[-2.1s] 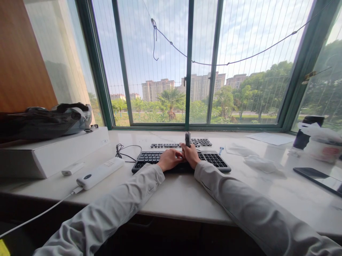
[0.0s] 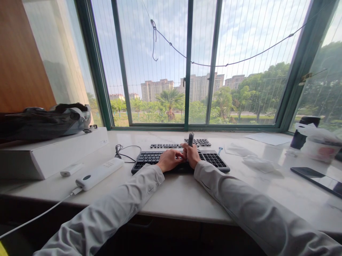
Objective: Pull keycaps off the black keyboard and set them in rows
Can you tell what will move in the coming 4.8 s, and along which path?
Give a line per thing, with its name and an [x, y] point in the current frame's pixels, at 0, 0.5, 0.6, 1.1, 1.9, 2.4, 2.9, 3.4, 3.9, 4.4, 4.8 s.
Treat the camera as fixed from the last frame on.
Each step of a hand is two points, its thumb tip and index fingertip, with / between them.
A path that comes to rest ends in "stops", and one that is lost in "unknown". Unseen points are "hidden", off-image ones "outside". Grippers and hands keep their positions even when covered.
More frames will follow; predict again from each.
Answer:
dark keycap puller: [191, 141] [190, 141] [191, 141] [205, 134] [191, 138] [190, 140] [190, 139] [195, 138] [194, 142] [199, 144] [199, 145]
black keycap: hidden hidden hidden [183, 154] [181, 147] [181, 147] [180, 147] [174, 146] [169, 144] [180, 136] [182, 138]
left hand: [186, 160]/[184, 159] [185, 160]/[183, 159] [186, 160]/[183, 159] [186, 158]/[184, 156] [183, 147]/[184, 145] [183, 150]/[184, 146] [183, 150]/[183, 146] [176, 146]/[176, 144] [171, 145]/[168, 145] [182, 138]/[180, 135] [184, 140]/[183, 139]
right hand: [181, 144]/[187, 150] [181, 144]/[187, 150] [182, 144]/[187, 150] [195, 134]/[202, 142] [184, 145]/[185, 147] [183, 148]/[184, 150] [184, 147]/[185, 149] [195, 142]/[197, 144] [199, 147]/[200, 146] [206, 149]/[206, 146] [206, 149]/[205, 147]

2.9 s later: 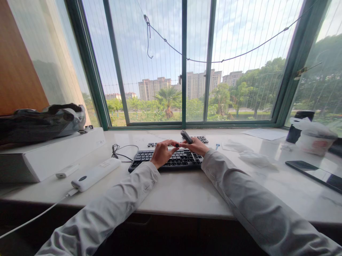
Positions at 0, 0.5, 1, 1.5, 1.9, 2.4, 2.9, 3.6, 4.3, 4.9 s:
dark keycap puller: [186, 137] [192, 136] [191, 140] [196, 142] stops
black keycap: [177, 145] [171, 144] [166, 143] [177, 134] [179, 137] [179, 141] [180, 141] [181, 141] hidden hidden
left hand: [179, 148]/[180, 144] [173, 144]/[173, 142] [168, 143]/[165, 143] [179, 136]/[177, 133] [181, 138]/[181, 137] [180, 142]/[180, 139] [182, 141]/[181, 140] [184, 141]/[180, 141] [183, 143]/[179, 143] [178, 150]/[176, 150]
right hand: [180, 145]/[181, 147] [192, 140]/[194, 141] [196, 144]/[197, 144] [203, 146]/[203, 144] [203, 147]/[202, 144] [202, 148]/[202, 145] stops

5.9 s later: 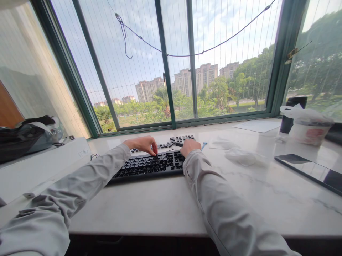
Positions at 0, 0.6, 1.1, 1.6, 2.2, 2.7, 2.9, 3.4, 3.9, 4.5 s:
dark keycap puller: [179, 144] [179, 145] [179, 144] [179, 145] [179, 144] [179, 144] [179, 144] [178, 145] [170, 138] hidden
left hand: [156, 156]/[157, 154] [156, 156]/[157, 154] [156, 156]/[157, 154] [156, 156]/[157, 154] [156, 156]/[157, 154] [156, 155]/[157, 153] [156, 156]/[157, 153] [157, 157]/[158, 154] [155, 157]/[155, 157] [155, 165]/[156, 162]

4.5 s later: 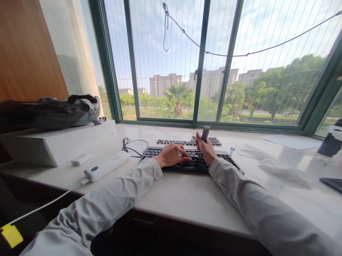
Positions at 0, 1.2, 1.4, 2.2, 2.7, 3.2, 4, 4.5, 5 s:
dark keycap puller: hidden [204, 141] [203, 140] [202, 139] [201, 138] [196, 137] [193, 138] [191, 139] [198, 135]

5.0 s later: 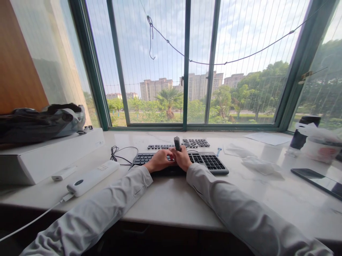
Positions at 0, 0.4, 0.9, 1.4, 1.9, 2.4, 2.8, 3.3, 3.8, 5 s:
dark keycap puller: [185, 139] [191, 136] [177, 149] [181, 145] [194, 147] stops
black keycap: hidden [175, 155] [171, 151] [172, 151] [167, 148] [174, 139] [177, 144] stops
left hand: [177, 163]/[174, 162] [176, 157]/[175, 155] [172, 153]/[171, 149] [171, 153]/[172, 149] [167, 149]/[167, 147] [174, 140]/[173, 139] [178, 144]/[178, 143] stops

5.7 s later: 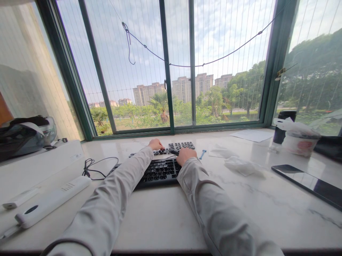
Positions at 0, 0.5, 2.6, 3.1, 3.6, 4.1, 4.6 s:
dark keycap puller: [174, 152] [174, 153] [161, 149] [153, 150] [154, 150] [160, 145] [154, 158]
left hand: [165, 148]/[163, 149] [156, 145]/[153, 147] [152, 173]/[153, 171] [150, 173]/[149, 171] [151, 172]/[150, 171] [148, 167]/[150, 165] [145, 162]/[146, 159]
right hand: [181, 157]/[181, 155] [179, 157]/[181, 154] [155, 143]/[155, 155] [143, 151]/[150, 162] [143, 154]/[151, 163] [150, 146]/[156, 156] [148, 161]/[153, 162]

